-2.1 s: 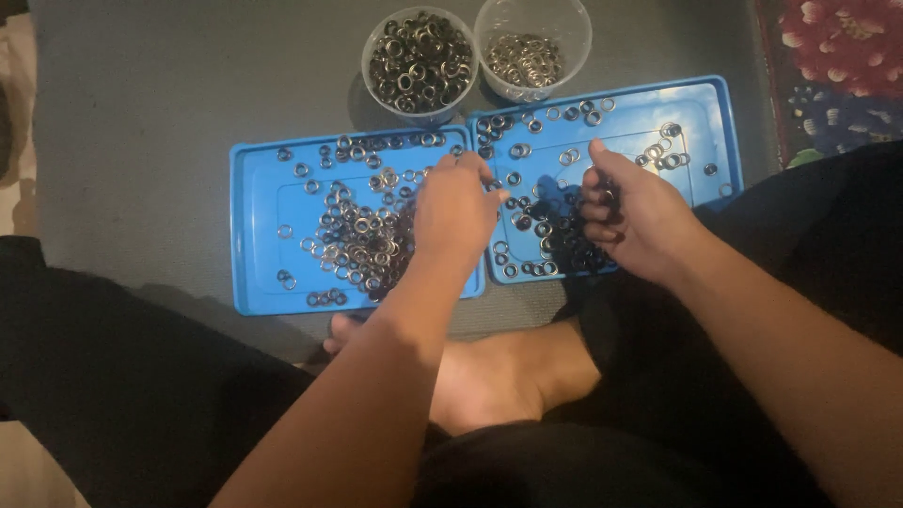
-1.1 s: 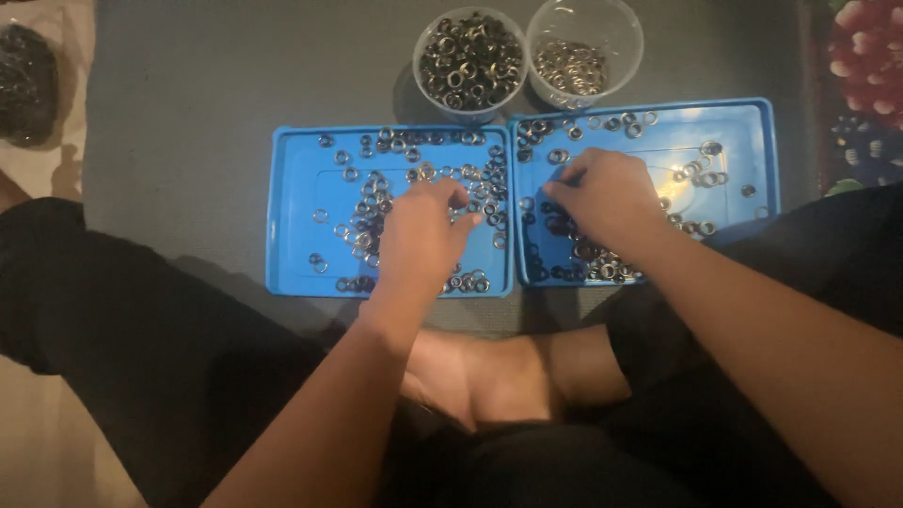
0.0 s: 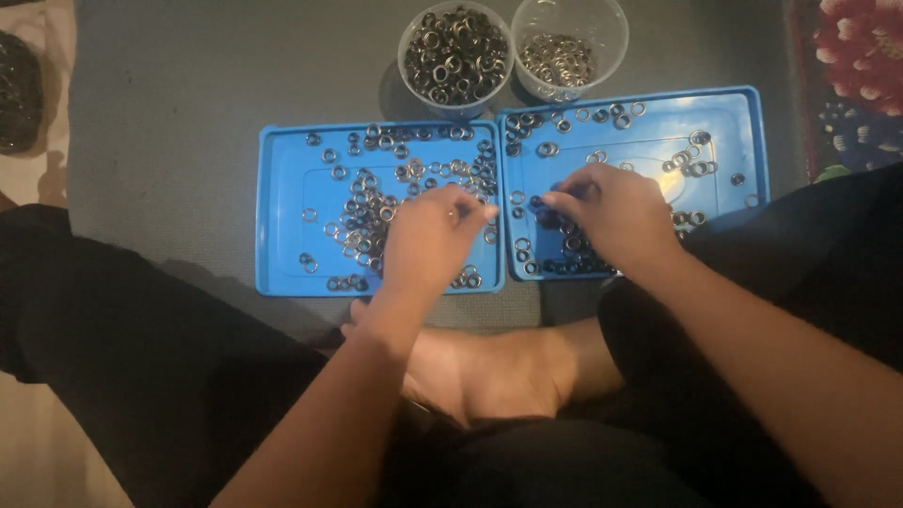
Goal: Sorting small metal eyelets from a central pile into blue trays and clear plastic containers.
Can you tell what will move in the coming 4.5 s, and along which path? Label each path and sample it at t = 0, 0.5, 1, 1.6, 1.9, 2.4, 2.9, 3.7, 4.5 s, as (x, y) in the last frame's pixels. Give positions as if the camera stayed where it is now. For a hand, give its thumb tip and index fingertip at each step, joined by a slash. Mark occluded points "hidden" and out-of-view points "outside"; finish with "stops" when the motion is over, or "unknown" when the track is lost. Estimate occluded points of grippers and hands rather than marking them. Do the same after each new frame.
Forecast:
handful of dark metal eyelets: (588, 193) hidden hidden (587, 208) (620, 209) (616, 214) (597, 217) (589, 221) (579, 204)
pile of silver and dark eyelets: (368, 226) (368, 226) (368, 226) (368, 226) (368, 226) (368, 226) (368, 226) (368, 226) (402, 214)
left hand: (487, 211)/(477, 217) (489, 221)/(481, 212) (460, 185)/(452, 194) (457, 205)/(463, 209) (482, 224)/(467, 208) (489, 227)/(473, 221) (458, 210)/(458, 201) (469, 80)/(471, 35) (457, 231)/(388, 178)
right hand: (547, 200)/(569, 196) (561, 181)/(574, 187) (570, 176)/(572, 186) (580, 181)/(571, 188) (605, 183)/(609, 175) (597, 185)/(591, 182) (581, 222)/(575, 203) (580, 236)/(578, 216) (564, 203)/(561, 188)

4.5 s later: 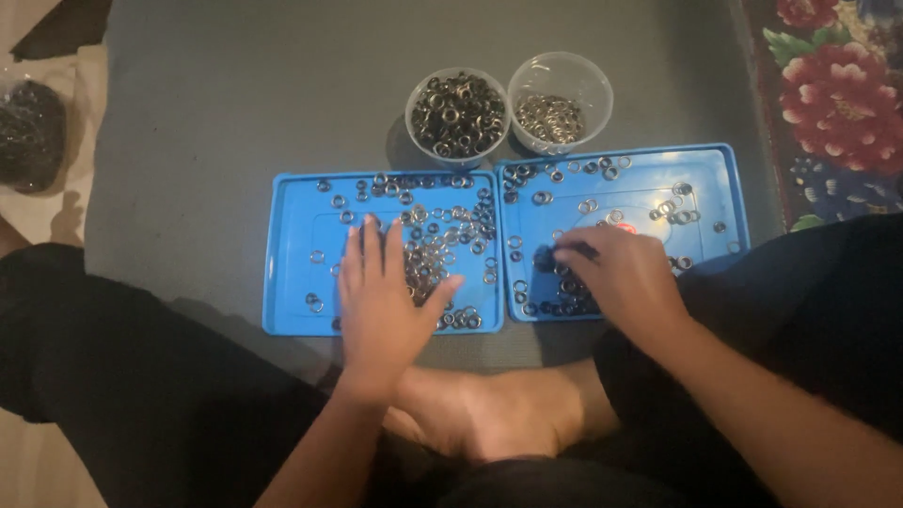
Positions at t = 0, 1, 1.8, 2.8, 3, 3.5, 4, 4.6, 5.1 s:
handful of dark metal eyelets: (581, 253) (454, 115) hidden hidden hidden hidden hidden hidden hidden
pile of silver and dark eyelets: (413, 265) (410, 266) (414, 266) (401, 258) (401, 258) (401, 258) (392, 257) (403, 254) (403, 250)
pile of dark metal eyelets: (573, 288) (573, 288) (573, 288) (573, 288) (573, 288) (592, 268) (569, 274) (573, 256) (596, 251)
left hand: (463, 278)/(397, 224) (457, 286)/(401, 227) (457, 280)/(404, 225) (496, 319)/(482, 309) (507, 311)/(487, 304) (510, 317)/(486, 306) (466, 265)/(423, 226) (471, 265)/(423, 226) (486, 260)/(443, 213)
right hand: (567, 251)/(563, 237) (451, 111)/(436, 105) (540, 161)/(515, 147) (552, 306)/(556, 291) (548, 302)/(550, 291) (593, 242)/(635, 213) (530, 267)/(566, 208) (550, 257)/(579, 211) (554, 252)/(591, 198)

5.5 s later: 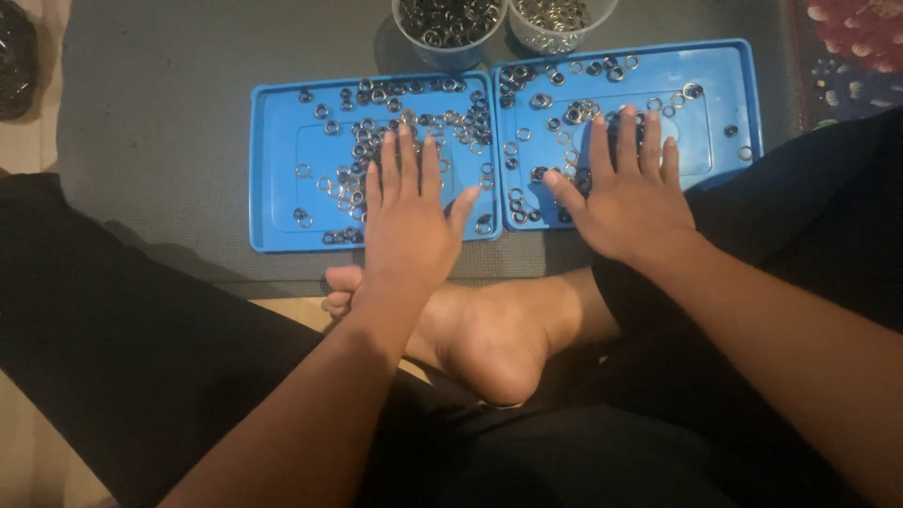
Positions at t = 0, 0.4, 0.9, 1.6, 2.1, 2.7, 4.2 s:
pile of silver and dark eyelets: (384, 175) (376, 177) (351, 181) (344, 190) (333, 189) stops
pile of dark metal eyelets: (607, 158) (622, 161) (630, 157) (636, 159) (645, 151) (644, 158) (668, 153)
left hand: (477, 187)/(432, 139) (469, 186)/(417, 144) (431, 173)/(396, 123) (417, 171)/(350, 145) (439, 177)/(390, 125) (442, 188)/(375, 148) (455, 177)/(384, 146)
right hand: (553, 171)/(596, 124) (562, 160)/(611, 121) (564, 157)/(610, 105) (579, 154)/(624, 110) (553, 167)/(588, 103) (565, 171)/(626, 125) (537, 176)/(577, 137)

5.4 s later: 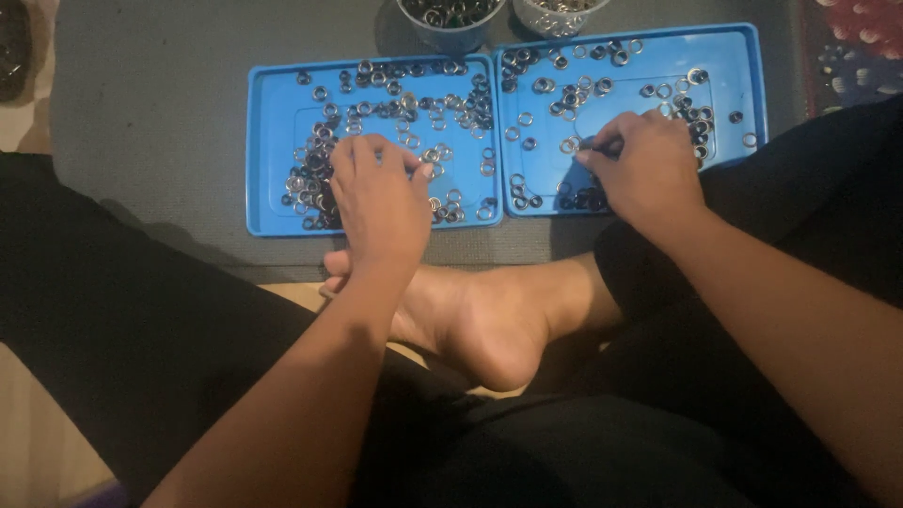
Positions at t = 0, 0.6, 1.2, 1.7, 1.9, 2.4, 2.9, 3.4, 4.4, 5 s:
left hand: (425, 171)/(415, 176) (427, 149)/(419, 152) (436, 157)/(424, 157) (434, 168)/(426, 163) (433, 169)/(417, 158) (429, 176)/(414, 175) (431, 158)/(416, 154) (439, 152)/(428, 153) (444, 165)/(436, 152) (445, 166)/(435, 161)
right hand: (596, 159)/(602, 146) (578, 150)/(588, 127) (580, 155)/(580, 143) (583, 152)/(580, 137) (583, 155)/(580, 140) (583, 157)/(577, 141) (585, 153)/(579, 138) (581, 154)/(579, 137) (572, 145)/(574, 134) (584, 151)/(589, 141)

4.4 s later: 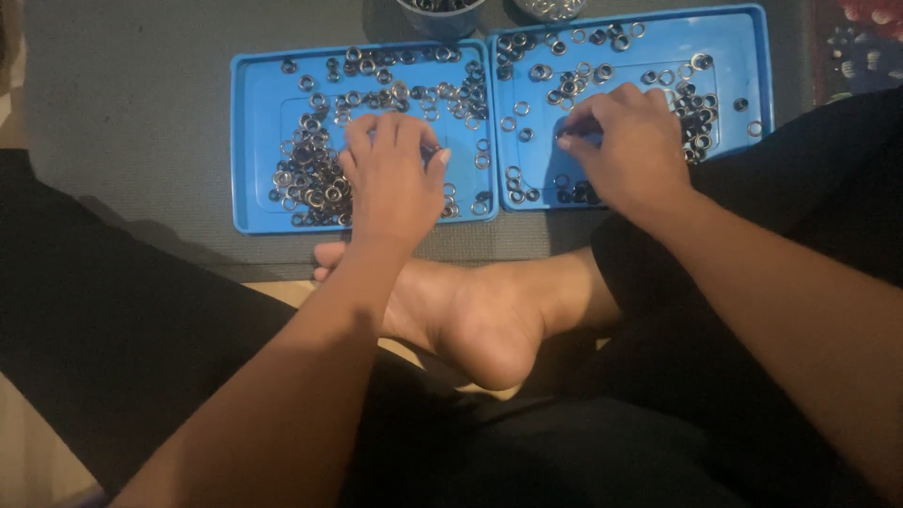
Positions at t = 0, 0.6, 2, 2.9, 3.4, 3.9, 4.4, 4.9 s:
left hand: (440, 162)/(432, 149) (441, 163)/(430, 158) (442, 174)/(430, 167) (430, 167)/(425, 166) (444, 169)/(438, 159) stops
right hand: (569, 141)/(571, 129) (582, 147)/(587, 136) (577, 162)/(575, 145) (595, 157)/(603, 146) (607, 148)/(609, 141) (599, 155)/(608, 144) (594, 152)/(601, 142) (586, 148)/(589, 132)

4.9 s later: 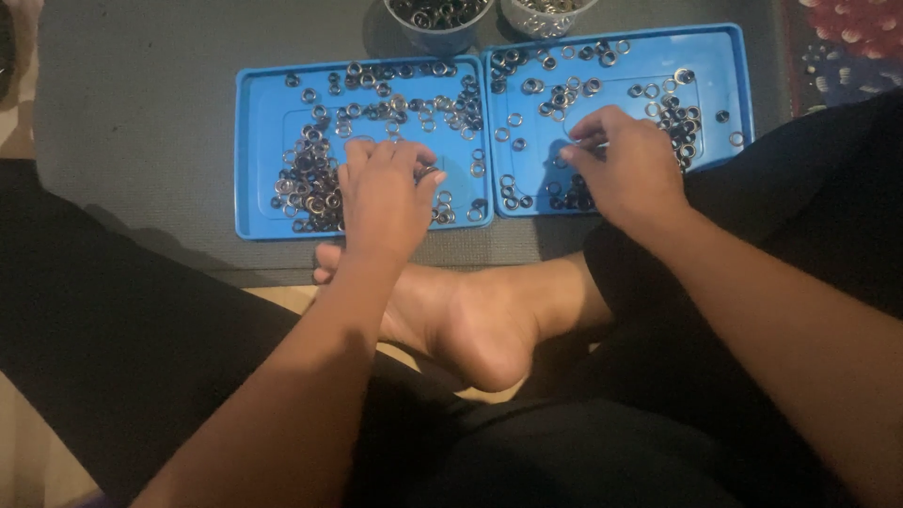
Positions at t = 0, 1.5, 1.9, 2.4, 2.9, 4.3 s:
left hand: (438, 177)/(428, 166) (450, 203)/(438, 192) (432, 177)/(421, 175) (431, 177)/(423, 163) (433, 181)/(424, 175) (472, 174)/(463, 167)
right hand: (577, 154)/(580, 139) (566, 163)/(572, 146) (559, 184)/(557, 172) (555, 192)/(553, 178) (556, 192)/(554, 179) (563, 171)/(563, 155)

